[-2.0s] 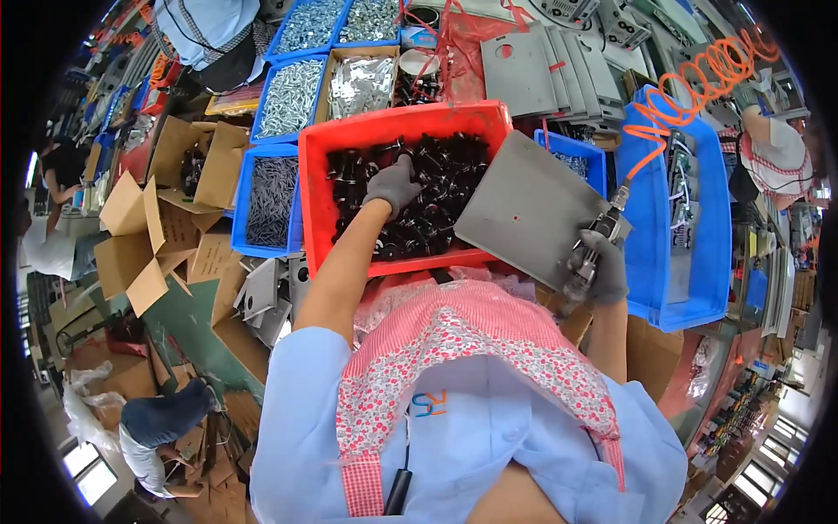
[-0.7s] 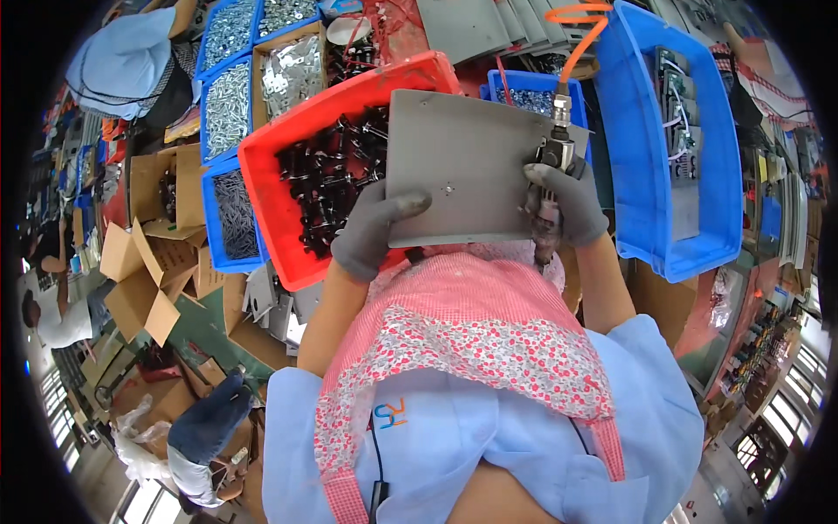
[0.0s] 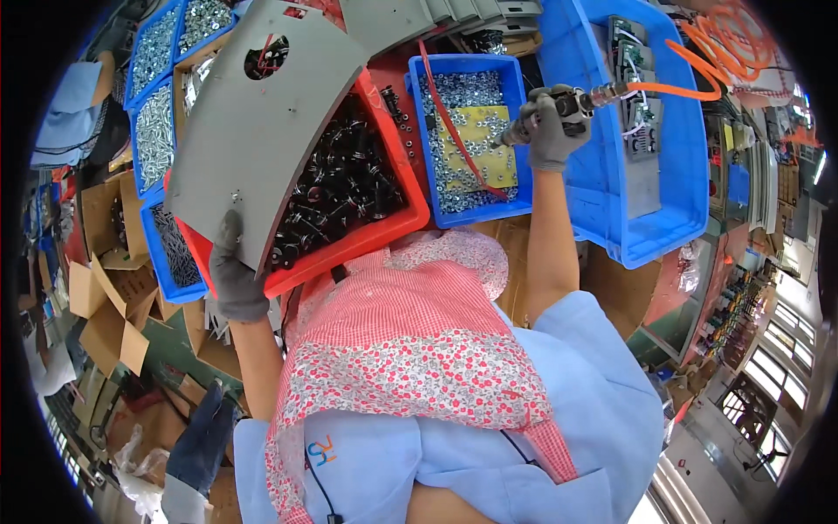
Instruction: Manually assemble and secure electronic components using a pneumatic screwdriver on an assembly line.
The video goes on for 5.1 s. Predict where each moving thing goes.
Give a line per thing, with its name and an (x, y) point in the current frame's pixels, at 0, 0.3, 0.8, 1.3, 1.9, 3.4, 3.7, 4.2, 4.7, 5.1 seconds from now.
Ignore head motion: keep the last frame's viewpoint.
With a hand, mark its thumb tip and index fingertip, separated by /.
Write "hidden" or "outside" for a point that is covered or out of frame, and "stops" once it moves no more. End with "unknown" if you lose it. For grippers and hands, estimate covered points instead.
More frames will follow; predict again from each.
pneumatic screwdriver: (557, 111) (543, 105) (544, 92) (531, 85) (499, 135) (512, 139) (474, 156) (552, 175) (563, 162) (484, 111)
gray metal panel with round hole: (259, 131) (275, 146) (298, 152) (307, 154) (321, 168) (217, 406) hidden hidden hidden hidden
gray metal panel with round hole: (386, 20) (386, 20) (386, 20) (386, 20) (386, 20) (386, 20) (386, 20) (386, 20) outside (310, 17)
left hand: (233, 225)/(241, 203) (247, 219)/(255, 202) (262, 222)/(272, 208) (271, 224)/(278, 207) (310, 224)/(308, 204) (219, 408)/(215, 402) (181, 329)/(179, 312) (419, 36)/(411, 33) outside (346, 108)/(343, 82)
right hand: (545, 95)/(555, 87) (528, 94)/(537, 83) (525, 79)/(535, 70) (514, 73)/(528, 64) (543, 116)/(531, 66) (538, 105)/(521, 77) (477, 125)/(479, 98) (552, 151)/(555, 134) (555, 143)/(548, 149) (459, 96)/(462, 99)

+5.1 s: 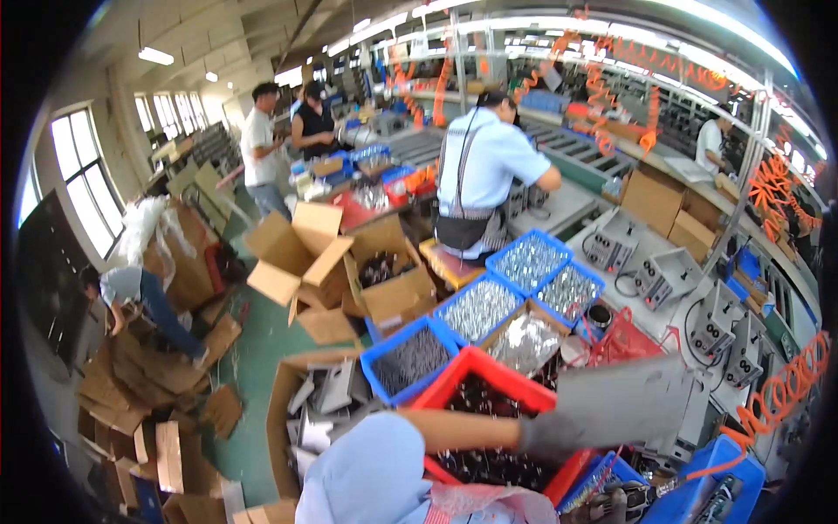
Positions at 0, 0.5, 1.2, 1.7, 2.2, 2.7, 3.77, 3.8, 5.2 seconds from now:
pneumatic screwdriver: (618, 503) (587, 492) (589, 496) (599, 523) (590, 520) (580, 513) (576, 504) (576, 505) (583, 519)
gray metal panel with round hole: (618, 403) (560, 449) (559, 458) (590, 474) (570, 473) (551, 473) (536, 471) (537, 472) (557, 488)
left hand: (578, 451)/(590, 439) (513, 486)/(515, 480) (508, 467)/(512, 462) (418, 354)/(421, 343) (495, 407)/(486, 399) (492, 417)/(499, 416) (505, 453)/(524, 460) (504, 455)/(523, 463) (517, 480)/(527, 473)
right hand: (617, 489)/(616, 491) (587, 474)/(590, 470) (598, 483)/(599, 477) (614, 508)/(613, 496) (603, 513)/(605, 502) (585, 505)/(587, 496) (572, 498)/(575, 494) (572, 498)/(575, 494) (585, 507)/(585, 506)

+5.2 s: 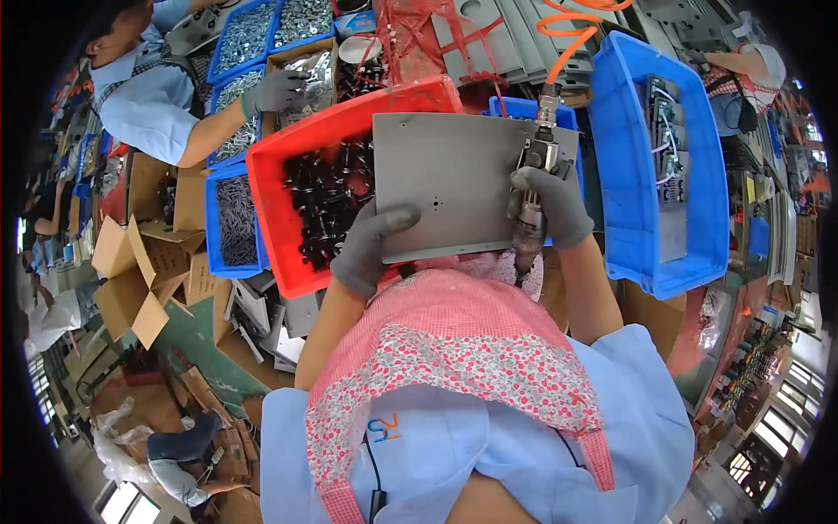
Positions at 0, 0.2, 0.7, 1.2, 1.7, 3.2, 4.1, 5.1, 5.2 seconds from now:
pneumatic screwdriver: (534, 190) (536, 194) (537, 194) (540, 200) (541, 200) (607, 150) (614, 152) (528, 192) (519, 190)
gray metal panel with round hole: (461, 183) (461, 187) (467, 185) (469, 189) (471, 191) (397, 161) (426, 171) (434, 176) (429, 178)
black knob with threaded stem: hidden hidden hidden hidden (449, 207) (367, 202) (408, 196) hidden hidden
left hand: (410, 214)/(419, 193) (412, 217)/(423, 200) (417, 212)/(424, 199) (422, 215)/(430, 199) (428, 218)/(435, 198) (353, 226)/(358, 209) (401, 212)/(400, 197) (429, 226)/(426, 204) (422, 226)/(419, 202)
right hand: (521, 175)/(520, 175) (523, 176)/(521, 176) (525, 179)/(524, 181) (527, 181)/(526, 180) (529, 180)/(528, 175) (596, 137)/(605, 130) (629, 141)/(632, 123) (531, 182)/(528, 128) (546, 187)/(520, 130)

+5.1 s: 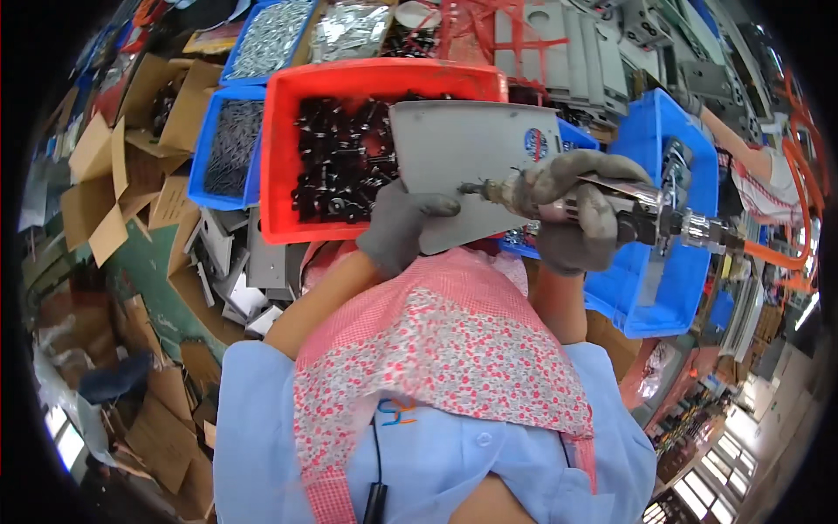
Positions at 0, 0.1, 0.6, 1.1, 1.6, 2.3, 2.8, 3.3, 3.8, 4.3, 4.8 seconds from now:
pneumatic screwdriver: (589, 206) (579, 202) (612, 196) (585, 193) (609, 207) (600, 245) (582, 197) (589, 208) (590, 202) (582, 215) (593, 216)
gray metal panel with round hole: (471, 160) (467, 160) (137, 281) (175, 272) hidden hidden hidden hidden hidden hidden hidden
bunch of red plastic straps: (478, 29) (478, 29) (478, 29) (478, 29) (478, 29) (486, 20) (485, 32) outside hidden (276, 75) (375, 30)
left hand: (452, 207)/(453, 185) (447, 205)/(446, 180) (167, 299)/(150, 295) (171, 300)/(180, 296) (358, 74)/(365, 66) (515, 77)/(525, 71) (519, 65)/(517, 57) (594, 16)/(595, 15) unknown
right hand: (593, 198)/(610, 151) (603, 207)/(600, 150) (653, 187)/(653, 165) (623, 174)/(620, 152) (610, 189)/(614, 179) (605, 233)/(613, 228) (584, 184)/(591, 178) (591, 194)/(596, 188) (595, 187)/(600, 183) (592, 194)/(595, 188) (595, 204)/(601, 200)

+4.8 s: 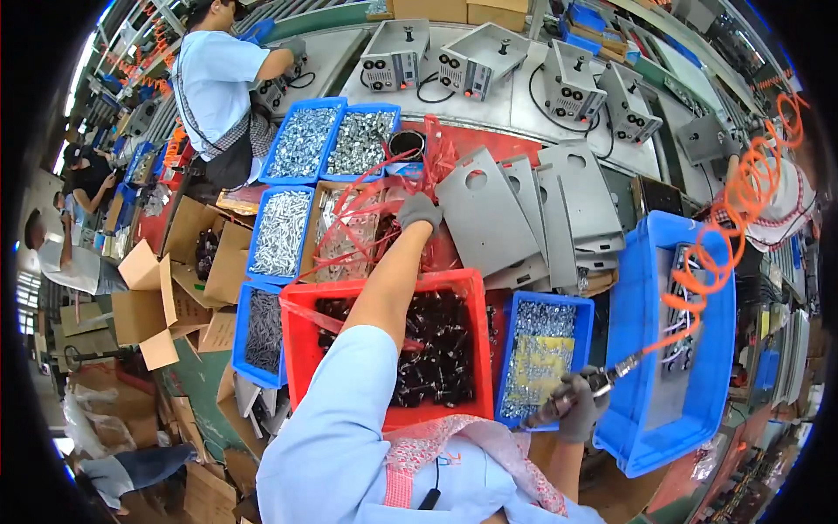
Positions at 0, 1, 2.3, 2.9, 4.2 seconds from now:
pneumatic screwdriver: (576, 392) (546, 360) (546, 370) (499, 370) (552, 497)
bunch of red plastic straps: (373, 210) (246, 281) (259, 375) (261, 427) (499, 305)
left hand: (437, 205)/(419, 203) (214, 315)/(206, 309) (248, 427)/(237, 422) (244, 478)/(247, 470) (484, 392)/(493, 372)
right hand: (578, 381)/(586, 373) (550, 335)/(553, 331) (546, 349)/(548, 346) (497, 347)/(497, 333) (550, 506)/(539, 481)

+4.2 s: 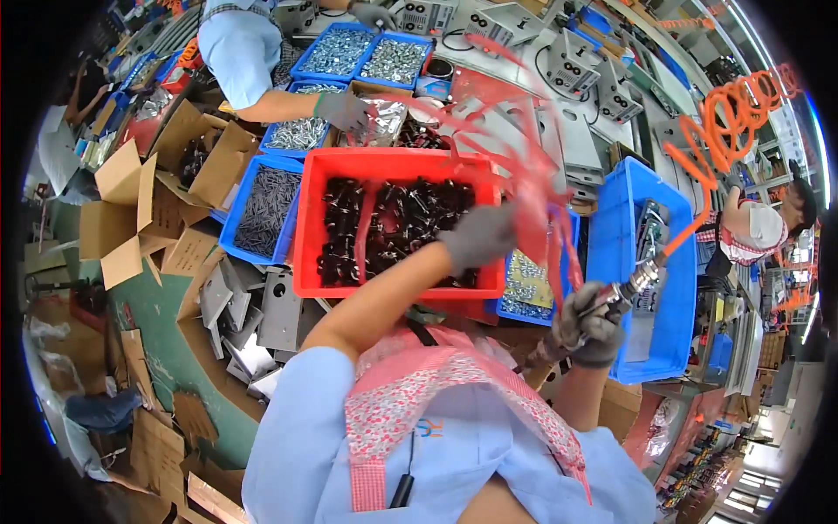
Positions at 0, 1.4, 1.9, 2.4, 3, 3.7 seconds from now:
pneumatic screwdriver: (596, 314) (574, 355) (582, 308) (599, 349) (545, 324) hidden
bunch of red plastic straps: (524, 170) (523, 350) (358, 421) (320, 510) outside (355, 454)
left hand: (510, 240)/(519, 221) (533, 345)/(538, 351) (331, 462)/(333, 456) outside outside (389, 463)/(393, 458)
right hand: (595, 327)/(581, 298) (576, 366)/(563, 352) (577, 304)/(565, 293) (559, 327)/(551, 329) (533, 301)/(526, 303) (517, 350)/(512, 350)

